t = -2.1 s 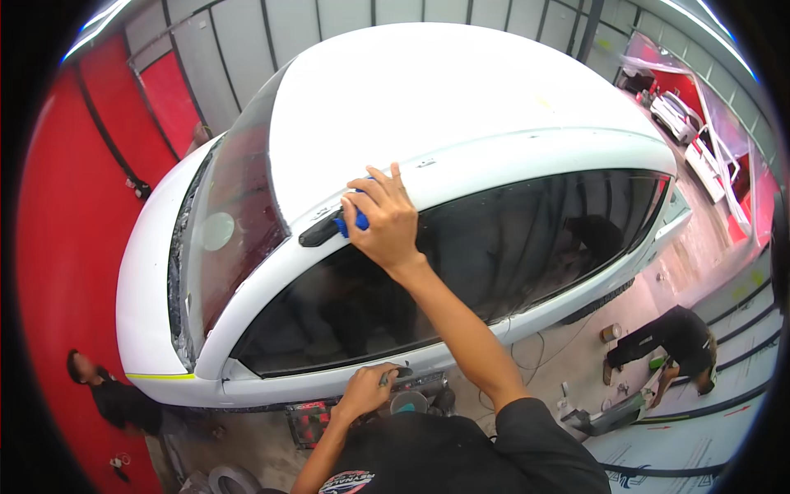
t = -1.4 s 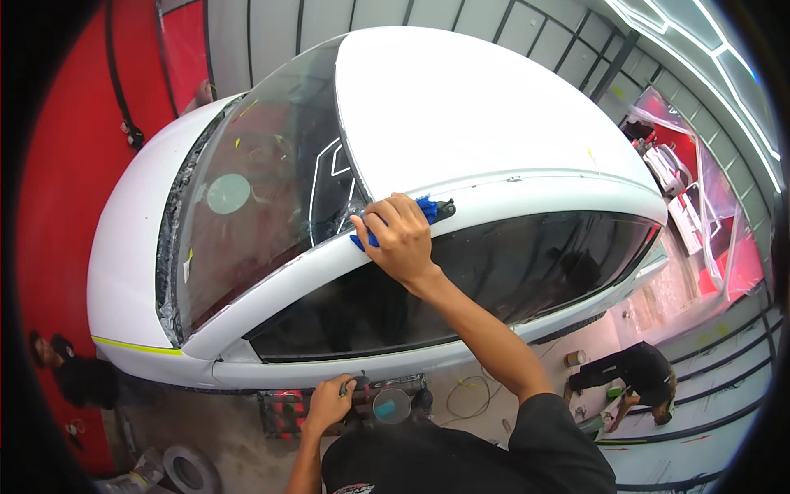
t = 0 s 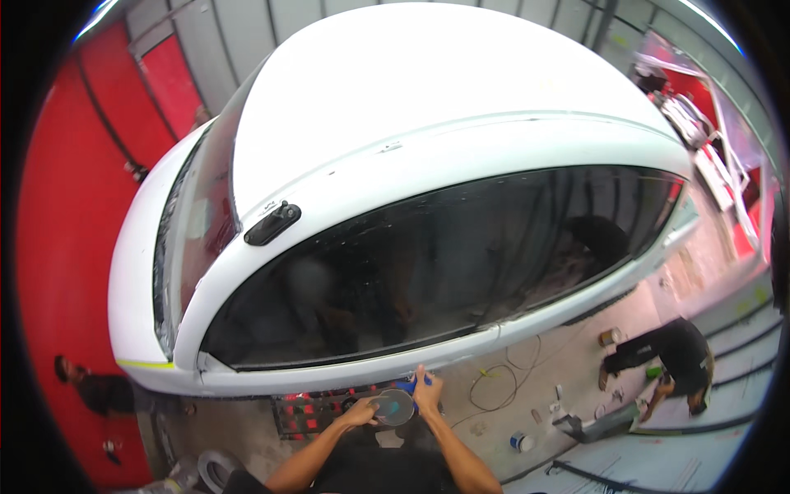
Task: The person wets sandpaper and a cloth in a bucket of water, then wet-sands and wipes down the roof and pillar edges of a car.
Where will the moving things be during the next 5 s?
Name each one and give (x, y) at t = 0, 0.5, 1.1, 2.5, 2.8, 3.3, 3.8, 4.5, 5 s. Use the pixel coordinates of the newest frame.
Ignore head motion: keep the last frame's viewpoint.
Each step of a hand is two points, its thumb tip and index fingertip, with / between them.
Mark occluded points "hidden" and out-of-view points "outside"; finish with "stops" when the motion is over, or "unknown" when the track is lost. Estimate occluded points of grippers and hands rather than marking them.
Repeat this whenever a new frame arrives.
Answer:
blue cloth: (417, 383) (385, 412) (374, 416) (448, 399) (516, 338) (302, 128) (395, 103) (522, 104) (521, 95)
folded gray sandpaper: (374, 410) (378, 409) (372, 406) hidden hidden (270, 194) (273, 212) (265, 219) (250, 170)
left hand: (378, 405)/(385, 399) (384, 394)/(399, 402) (375, 411)/(372, 412) (357, 405)/(363, 399) (272, 409)/(268, 412) (260, 206)/(263, 186) (261, 230)/(268, 209) (248, 232)/(258, 207) (240, 183)/(248, 169)
right hand: (417, 367)/(411, 378) (398, 395)/(390, 402) (383, 413)/(386, 416) (458, 393)/(453, 385) (532, 329)/(522, 323) (280, 127)/(296, 117) (382, 108)/(392, 96) (507, 98)/(517, 92) (505, 88)/(514, 86)

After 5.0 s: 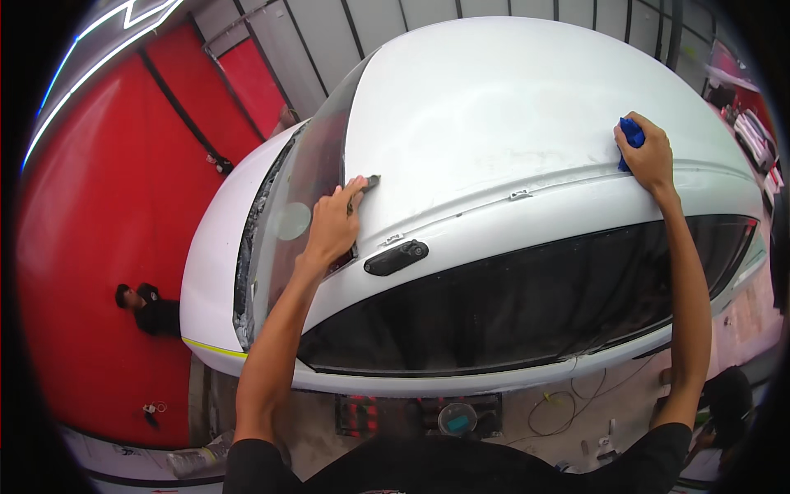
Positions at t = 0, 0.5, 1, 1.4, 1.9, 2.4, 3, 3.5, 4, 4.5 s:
folded gray sandpaper: (368, 185) (373, 189) (381, 230) (377, 218) (366, 173) (381, 197) (372, 158) (389, 204) (382, 208) (386, 193)
left hand: (358, 197)/(365, 183) (360, 205)/(367, 190) (365, 247)/(376, 227) (364, 231)/(370, 215) (361, 188)/(361, 175) (372, 212)/(377, 197) (365, 173)/(368, 160) (375, 224)/(384, 204) (367, 224)/(375, 205) (383, 214)/(384, 190)

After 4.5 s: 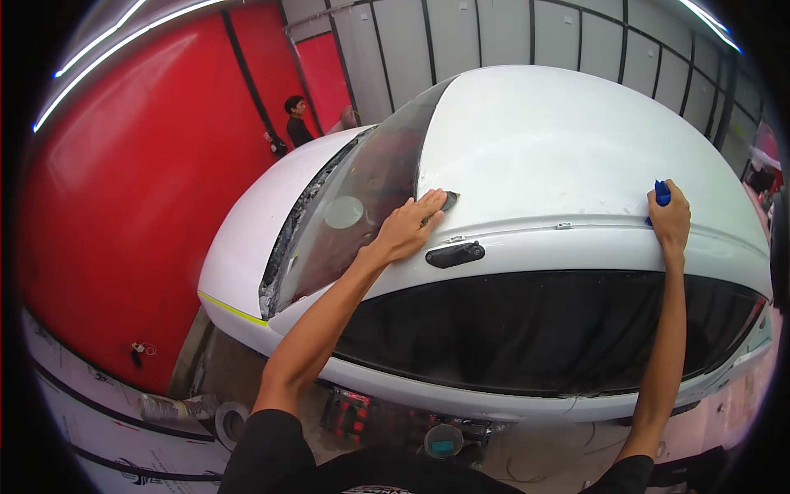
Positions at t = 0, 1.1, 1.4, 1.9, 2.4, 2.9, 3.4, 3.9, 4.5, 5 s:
blue cloth: (662, 195) (666, 201) (662, 194) (664, 201) (649, 192) (442, 151) (495, 154) (654, 184) (677, 210) (683, 218)
folded gray sandpaper: (446, 203) (460, 235) (463, 194) (464, 223) (464, 187) (453, 193) (467, 162) (442, 164) (473, 169) (474, 198)
left hand: (439, 220)/(443, 201) (441, 237)/(454, 223) (450, 207)/(458, 196) (446, 226)/(458, 215) (456, 202)/(463, 183) (470, 201)/(467, 179) (458, 176)/(461, 154) (442, 171)/(445, 155) (477, 185)/(466, 161) (469, 212)/(466, 183)
right hand: (654, 195)/(663, 189) (657, 194)/(665, 193) (655, 194)/(664, 189) (656, 196)/(666, 193) (633, 192)/(647, 183) (433, 153)/(454, 154) (495, 165)/(502, 165) (650, 191)/(655, 191) (665, 196)/(674, 210) (671, 201)/(679, 217)

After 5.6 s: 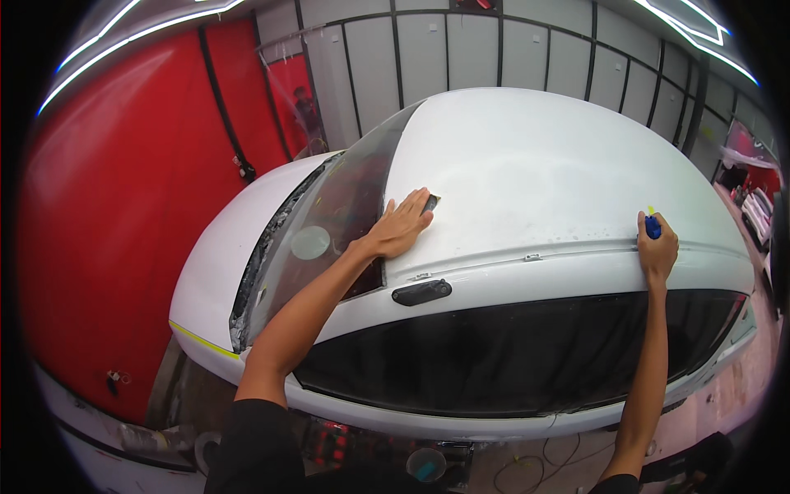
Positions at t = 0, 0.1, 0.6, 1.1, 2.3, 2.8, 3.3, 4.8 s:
folded gray sandpaper: (432, 206) (430, 202) (440, 234) (431, 220) (413, 218) (413, 216) (414, 214) (408, 193)

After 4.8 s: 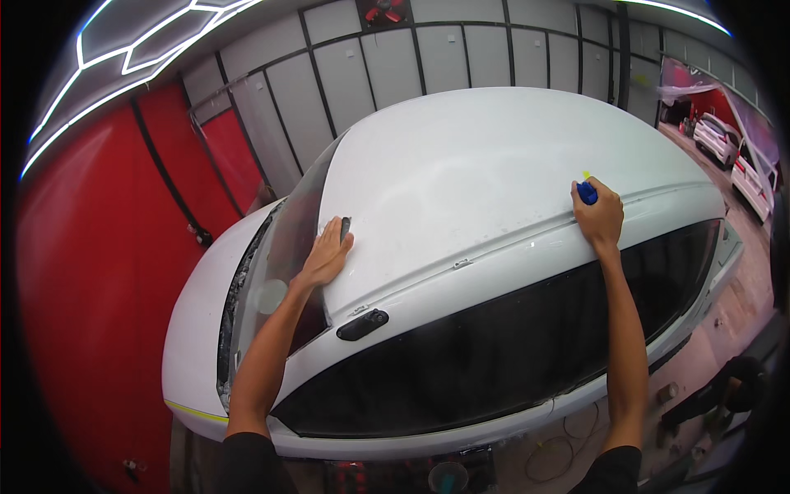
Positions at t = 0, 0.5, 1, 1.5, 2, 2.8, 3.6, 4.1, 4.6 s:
folded gray sandpaper: (344, 228) (346, 222) (357, 246) (359, 272) (364, 269) (366, 280) (376, 292) (381, 254) (387, 272)
left hand: (356, 241)/(341, 222) (344, 234)/(341, 215) (343, 253)/(356, 237) (348, 274)/(357, 255) (351, 273)/(364, 264) (358, 294)/(371, 276) (365, 297)/(384, 283) (376, 264)/(389, 251) (377, 277)/(385, 263)
right hand: (578, 186)/(588, 197) (562, 186)/(570, 188) (566, 190)/(573, 191) (572, 187)/(579, 191) (577, 183)/(585, 187) (587, 183)/(596, 186) (584, 187)/(593, 183) (582, 183)/(591, 181) (584, 187)/(592, 192)

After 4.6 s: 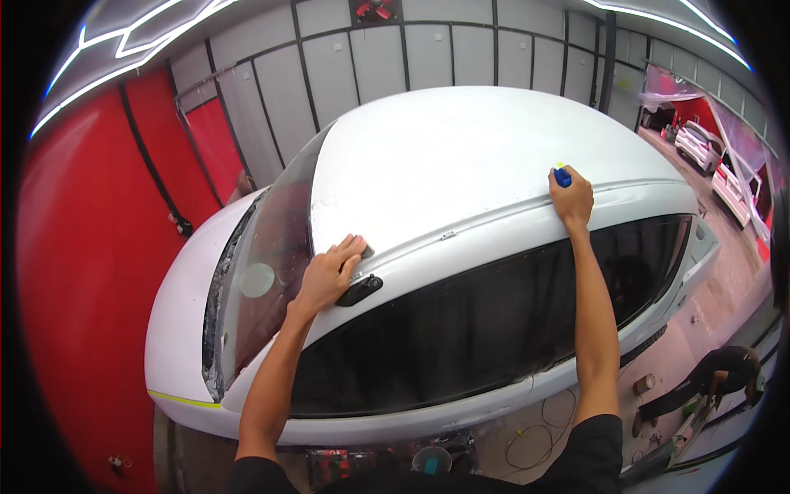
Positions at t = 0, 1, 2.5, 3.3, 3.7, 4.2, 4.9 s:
folded gray sandpaper: (364, 251) (356, 226) (334, 218) (331, 214) (324, 208) (326, 223) (310, 213)
left hand: (355, 255)/(362, 243) (352, 233)/(360, 224) (331, 228)/(337, 221) (326, 227)/(331, 214) (324, 216)/(329, 210) (318, 232)/(325, 223) (307, 222)/(312, 214)

